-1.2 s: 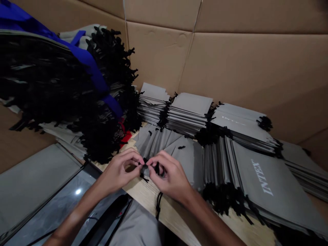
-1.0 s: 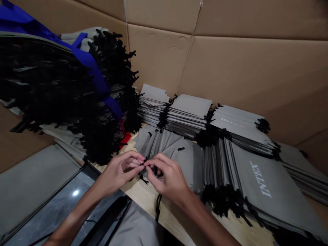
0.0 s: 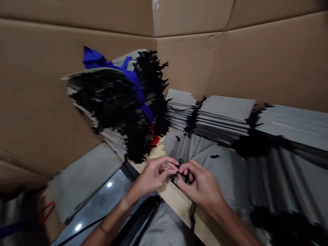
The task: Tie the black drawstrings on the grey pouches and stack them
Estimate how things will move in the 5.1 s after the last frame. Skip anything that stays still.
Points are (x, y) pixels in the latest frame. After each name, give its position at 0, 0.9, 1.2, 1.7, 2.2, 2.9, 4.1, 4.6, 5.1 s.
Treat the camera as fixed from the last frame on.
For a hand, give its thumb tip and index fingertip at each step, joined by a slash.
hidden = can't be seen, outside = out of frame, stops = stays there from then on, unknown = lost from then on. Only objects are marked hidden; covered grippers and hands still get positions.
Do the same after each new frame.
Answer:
grey pouch with black drawstring: (218, 178) (212, 178) (210, 179) (206, 179) (215, 182) (207, 188) (211, 185) stops
left hand: (174, 170)/(177, 166) (168, 177)/(182, 174) (173, 176)/(181, 173) (177, 178)/(181, 178) (176, 178)/(178, 181) (176, 166)/(171, 168) (175, 166)/(168, 161) (177, 168)/(170, 155) (174, 176)/(172, 157)
right hand: (178, 175)/(177, 174) (177, 176)/(177, 178) (178, 175)/(178, 177) (179, 176)/(181, 179) (182, 174)/(183, 177) unknown

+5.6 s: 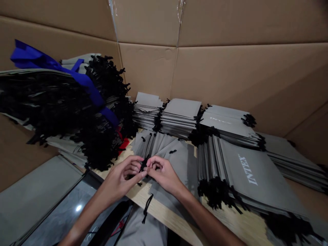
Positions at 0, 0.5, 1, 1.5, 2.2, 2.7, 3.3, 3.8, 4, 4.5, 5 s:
grey pouch with black drawstring: (172, 174) (170, 173) (171, 169) (172, 169) (172, 170) (172, 170) (173, 169) stops
left hand: (145, 172)/(145, 162) (139, 169)/(139, 165) (133, 172)/(135, 172) (132, 172)/(137, 171) (133, 173)/(136, 168) (132, 173)/(135, 174) (132, 174)/(135, 172) (133, 176)/(134, 177) (132, 177)/(130, 182) (133, 176)/(135, 175) (132, 177)/(134, 179)
right hand: (143, 169)/(146, 168) (140, 172)/(137, 165) (138, 172)/(131, 169) (137, 170)/(137, 172) (137, 170)/(134, 170) (138, 172)/(139, 176) (140, 173)/(141, 177) (140, 175)/(139, 179) (142, 176)/(139, 181) (139, 172)/(139, 176) (137, 176)/(137, 177)

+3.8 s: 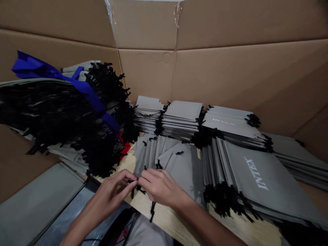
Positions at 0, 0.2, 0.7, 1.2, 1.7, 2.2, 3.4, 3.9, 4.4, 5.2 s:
left hand: (136, 183)/(137, 184) (135, 184)/(133, 190) (136, 183)/(137, 181) (135, 184)/(137, 186) (139, 185)/(135, 187) (134, 191)/(133, 177) (125, 179)/(126, 183) (132, 192)/(134, 191) (145, 206)/(145, 201) (139, 193)/(144, 194)
right hand: (143, 181)/(142, 186) (145, 182)/(142, 188) (142, 178)/(142, 182) (140, 182)/(140, 183) (139, 184)/(139, 183) (139, 181)/(141, 182) (139, 183)/(140, 182) (147, 172)/(150, 178) (152, 164)/(154, 170) (151, 167)/(151, 171)

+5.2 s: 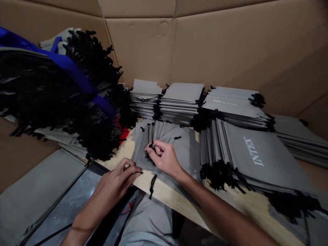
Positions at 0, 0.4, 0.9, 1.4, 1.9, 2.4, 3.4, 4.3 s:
left hand: (136, 173)/(142, 173) (131, 167)/(131, 167) (134, 172)/(134, 171) (129, 173)/(135, 167) (134, 170)/(132, 167) (137, 171)/(133, 168) (137, 167)/(138, 167) (139, 168)/(140, 170)
right hand: (148, 150)/(147, 153) (140, 170)/(135, 165) (135, 171)/(138, 169) (137, 168)/(138, 167) (137, 167)/(139, 167) (138, 171)/(138, 167) (141, 169)/(138, 168) (142, 172)/(139, 170)

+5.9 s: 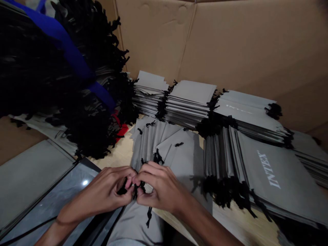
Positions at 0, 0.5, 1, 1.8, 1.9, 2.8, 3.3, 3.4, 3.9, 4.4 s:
left hand: (129, 187)/(129, 189) (130, 185)/(127, 182) (134, 169)/(131, 173) (130, 182)/(131, 180) (128, 184)/(128, 183) (129, 184)/(129, 184) (134, 185)/(134, 177) (133, 185)/(133, 178) (124, 183)/(129, 175) (127, 184)/(130, 175)
right hand: (140, 189)/(136, 187) (137, 187)/(132, 186) (136, 178)/(133, 173) (137, 181)/(135, 181) (136, 181)/(135, 181) (141, 183)/(136, 183) (134, 184)/(135, 183) (136, 185)/(133, 182) (131, 180)/(128, 173) (128, 181)/(133, 180)

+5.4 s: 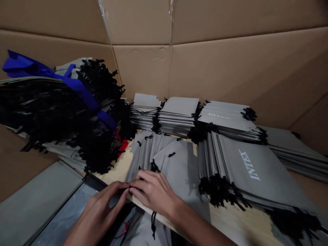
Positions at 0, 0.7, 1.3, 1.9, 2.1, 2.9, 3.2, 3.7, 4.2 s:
left hand: (128, 193)/(130, 189) (131, 193)/(129, 200) (129, 195)/(130, 194) (123, 199)/(127, 192) (126, 198)/(127, 204) (130, 198)/(131, 187) (127, 196)/(132, 192) (128, 195)/(127, 204) (127, 195)/(125, 204)
right hand: (130, 190)/(130, 187) (134, 190)/(133, 191) (130, 192)/(132, 190) (130, 192)/(134, 192) (131, 193)/(134, 194) (132, 191)/(135, 192) (132, 192)/(133, 191) (133, 194)/(133, 196) (132, 193)/(134, 196)

